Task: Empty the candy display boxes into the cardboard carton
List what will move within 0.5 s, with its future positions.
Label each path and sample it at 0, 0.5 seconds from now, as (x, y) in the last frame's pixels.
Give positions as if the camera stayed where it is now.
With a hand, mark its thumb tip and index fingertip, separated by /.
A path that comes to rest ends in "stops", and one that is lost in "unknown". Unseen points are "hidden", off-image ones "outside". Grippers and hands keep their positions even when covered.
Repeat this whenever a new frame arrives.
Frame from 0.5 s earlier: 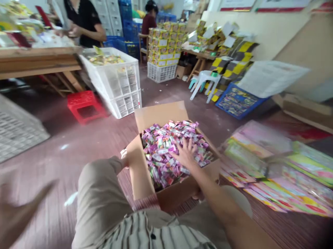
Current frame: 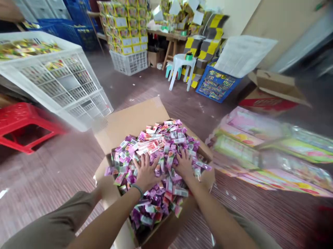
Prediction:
right hand: (174, 163)/(175, 152) (180, 160)/(177, 150)

